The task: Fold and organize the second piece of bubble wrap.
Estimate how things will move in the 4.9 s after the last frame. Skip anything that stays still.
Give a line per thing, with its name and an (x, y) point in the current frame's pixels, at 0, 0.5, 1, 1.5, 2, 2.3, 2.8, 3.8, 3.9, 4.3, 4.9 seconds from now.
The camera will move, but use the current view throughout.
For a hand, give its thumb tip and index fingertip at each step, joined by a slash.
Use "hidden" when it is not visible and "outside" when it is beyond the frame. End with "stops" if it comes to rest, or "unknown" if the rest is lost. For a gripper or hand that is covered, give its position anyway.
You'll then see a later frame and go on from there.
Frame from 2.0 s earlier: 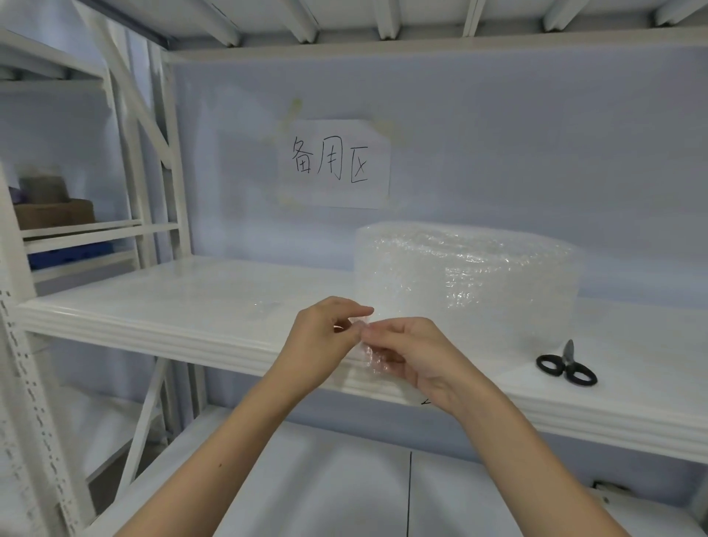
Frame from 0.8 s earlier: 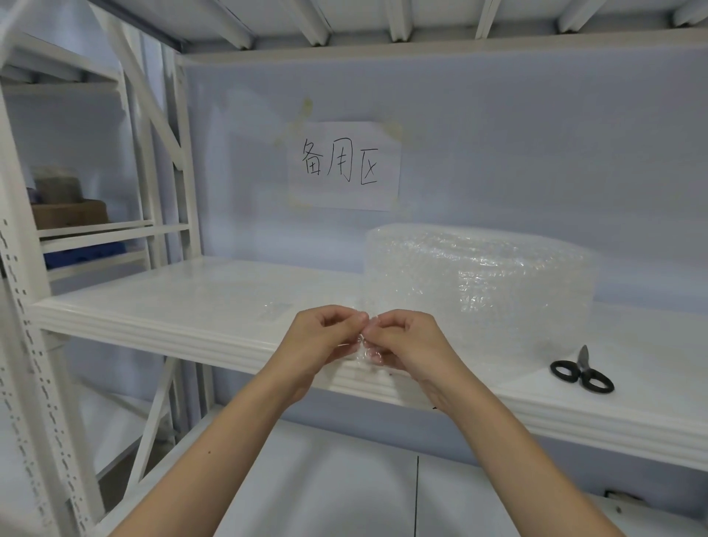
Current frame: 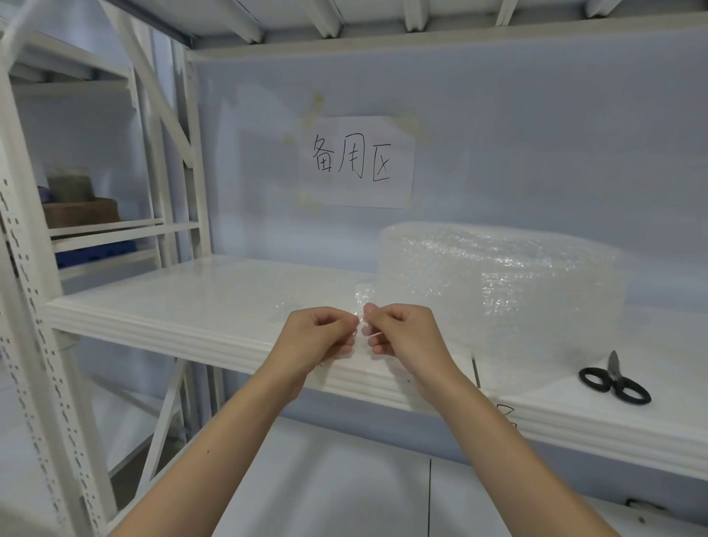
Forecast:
small bubble wrap piece: (362, 313) (332, 327) (366, 328) (378, 330) (367, 318) (362, 317) (348, 321) (308, 314) (307, 315) (313, 316) (313, 316)
left hand: (354, 320)/(358, 329) (315, 322)/(311, 333) (356, 323)/(360, 330) (370, 323)/(374, 335) (358, 322)/(361, 333) (351, 317)/(352, 332) (335, 319)/(338, 333) (288, 303)/(290, 320) (286, 301)/(289, 318) (275, 305)/(286, 308) (424, 320)/(429, 337)
right hand: (367, 304)/(363, 322) (358, 306)/(369, 297) (372, 315)/(368, 317) (379, 296)/(376, 314) (374, 293)/(371, 306) (370, 292)/(366, 305) (357, 293)/(353, 304) (323, 306)/(325, 308) (321, 305)/(326, 305) (347, 304)/(341, 312) (569, 373)/(617, 427)

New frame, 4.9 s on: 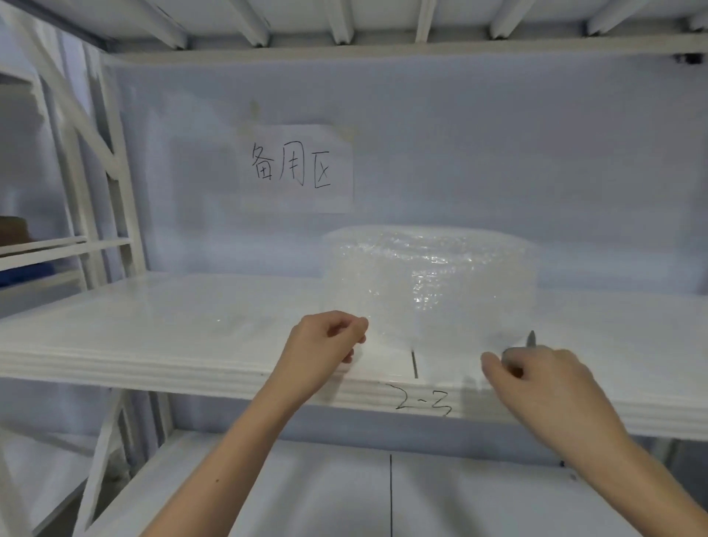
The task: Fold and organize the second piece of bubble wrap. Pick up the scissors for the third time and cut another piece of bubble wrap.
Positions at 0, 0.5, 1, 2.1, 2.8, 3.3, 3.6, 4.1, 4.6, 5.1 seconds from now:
black-handled scissors: (529, 347) (511, 358) (557, 371) (486, 454) (454, 409) (455, 402) (450, 402) (445, 390) (446, 391) (452, 383)
left hand: (362, 319)/(368, 335) (444, 355)/(448, 362) (445, 362)/(449, 371) (449, 370)/(452, 378) (444, 371)/(445, 375) (444, 368)/(441, 371) (442, 368)/(441, 372) (446, 384)/(438, 387) (444, 331)/(433, 357) (447, 350)/(451, 368)
right hand: (488, 354)/(527, 396) (521, 346)/(550, 358) (578, 377)/(600, 373) (505, 463)/(513, 521) (477, 425)/(476, 461) (480, 413)/(482, 449) (468, 414)/(483, 449) (462, 401)/(477, 439) (456, 398)/(476, 446) (470, 396)/(485, 435)

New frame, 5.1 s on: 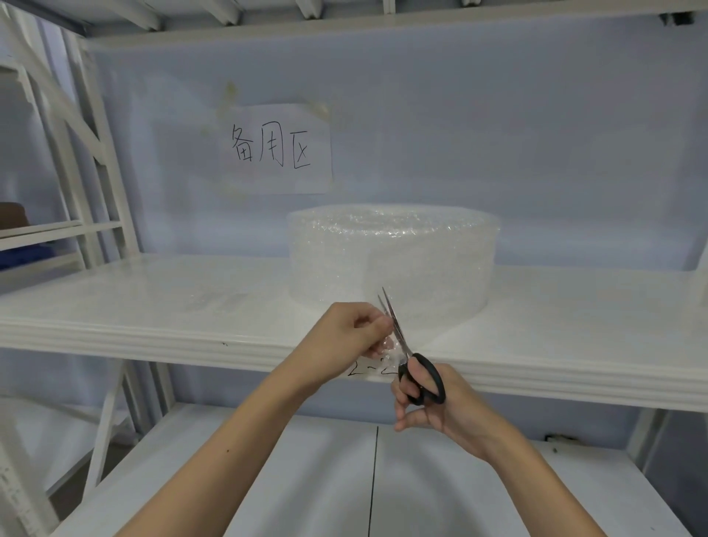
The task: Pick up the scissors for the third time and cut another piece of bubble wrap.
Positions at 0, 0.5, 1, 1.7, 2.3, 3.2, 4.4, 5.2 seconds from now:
black-handled scissors: (408, 353) (402, 336) (403, 335) (404, 336) (405, 343) (408, 346) (393, 302) (423, 243)
small bubble wrap piece: hidden hidden hidden (376, 321) (380, 328) (381, 331) (383, 335) (332, 308)
left hand: (388, 319)/(390, 335) (391, 325)/(392, 338) (376, 286)/(377, 308) (374, 291)/(371, 316) (373, 286)/(379, 309) (379, 291)/(379, 318) (378, 304)/(380, 330) (336, 292)/(341, 317)
right hand: (402, 360)/(415, 396) (394, 338)/(406, 375) (395, 342)/(411, 377) (391, 344)/(410, 378) (410, 348)/(411, 387) (408, 355)/(412, 392) (380, 299)/(392, 345) (394, 246)/(374, 265)

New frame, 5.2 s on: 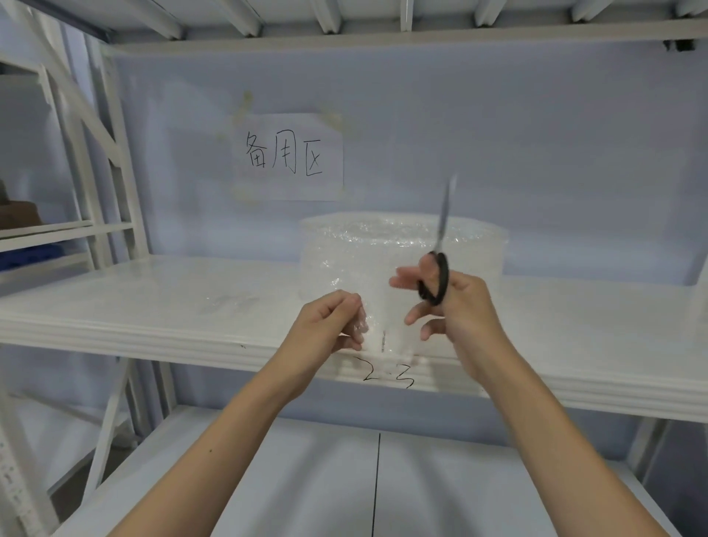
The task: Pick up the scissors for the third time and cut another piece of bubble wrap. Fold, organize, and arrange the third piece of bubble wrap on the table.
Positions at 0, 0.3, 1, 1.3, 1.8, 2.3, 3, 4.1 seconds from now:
black-handled scissors: (438, 252) (515, 268) (523, 316) (526, 335) (526, 335) (526, 335) (526, 335) hidden
small bubble wrap piece: (354, 313) (370, 310) (350, 296) (328, 306) (294, 305) (281, 308) (267, 295) (256, 302)
left hand: (357, 298)/(363, 322) (360, 301)/(380, 309) (350, 299)/(352, 296) (319, 297)/(327, 289) (280, 286)/(288, 275) (274, 288)/(277, 278) (199, 261)/(208, 259) (180, 266)/(198, 267)
right hand: (421, 256)/(396, 273) (488, 277)/(486, 300) (469, 297)/(474, 322) (342, 273)/(330, 303) (292, 297)/(285, 298) (278, 300)/(278, 295) (265, 289)/(271, 274) (268, 293)/(278, 308)

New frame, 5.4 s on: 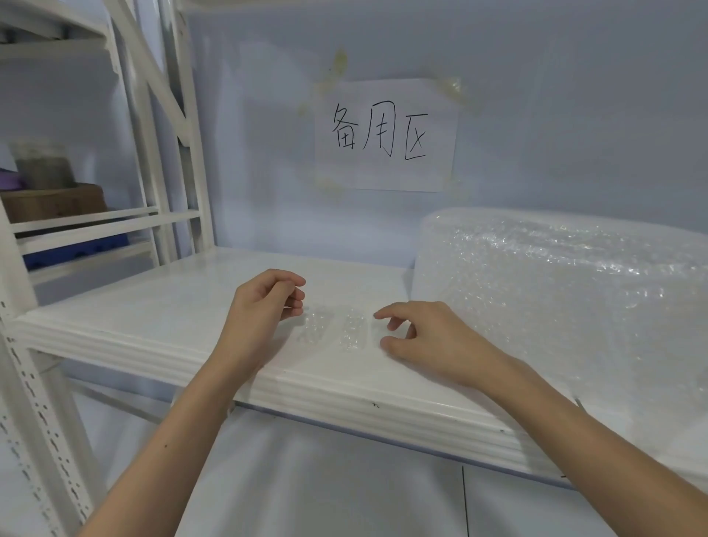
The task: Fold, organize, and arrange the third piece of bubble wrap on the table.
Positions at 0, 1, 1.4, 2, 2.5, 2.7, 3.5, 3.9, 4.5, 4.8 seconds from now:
small bubble wrap piece: (364, 329) (380, 285) (371, 290) (387, 294) (379, 294) (382, 293) (379, 300) (377, 299) (369, 290) (372, 290)
left hand: (284, 285)/(305, 285) (379, 254)/(392, 279) (377, 269)/(373, 264) (379, 262)/(385, 267) (370, 262)/(380, 264) (378, 273)/(383, 273) (377, 279)/(380, 279) (374, 278)/(376, 279) (366, 269)/(369, 272) (367, 269)/(367, 273)
right hand: (383, 337)/(372, 317) (407, 284)/(398, 275) (391, 288)/(385, 284) (378, 283)/(374, 291) (373, 289)/(374, 298) (373, 291)/(376, 297) (373, 306)/(365, 304) (374, 309)/(364, 308) (368, 310)/(365, 316) (370, 311)/(368, 315)

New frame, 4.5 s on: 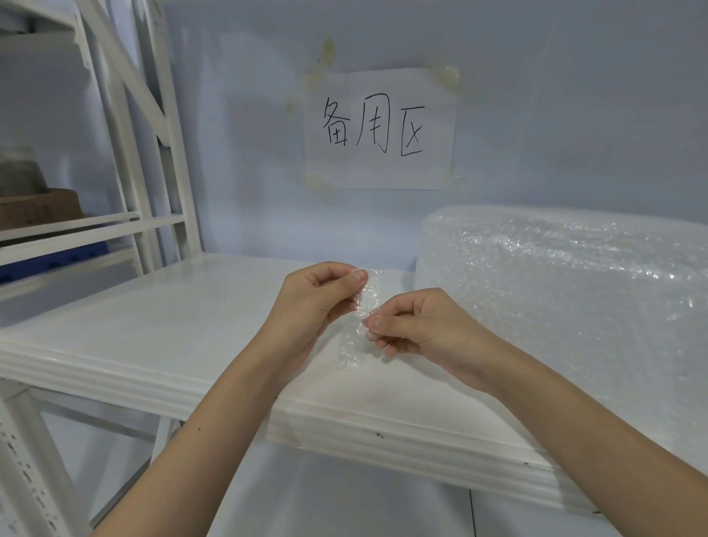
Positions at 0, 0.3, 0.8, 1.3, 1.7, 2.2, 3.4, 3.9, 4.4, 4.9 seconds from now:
small bubble wrap piece: (368, 301) (371, 300) (375, 299) (371, 298) (374, 302) (374, 308) (379, 343) (376, 344) (365, 344) (351, 345)
small bubble wrap piece: hidden hidden hidden hidden hidden hidden (310, 338) (310, 338) (313, 339) (327, 344)
left hand: (364, 277)/(367, 281) (366, 278)/(365, 282) (368, 278)/(368, 283) (364, 276)/(365, 280) (367, 280)/(367, 285) (367, 280)/(368, 284) (273, 278)/(286, 290) (286, 278)/(305, 289) (306, 328)/(308, 322) (315, 344)/(329, 331)
right hand: (368, 324)/(364, 330) (370, 325)/(368, 329) (374, 321)/(374, 327) (377, 321)/(376, 323) (376, 325)/(374, 331) (372, 301)/(367, 310) (381, 331)/(390, 320) (384, 318)/(391, 316) (372, 342)/(373, 336) (347, 354)/(355, 339)

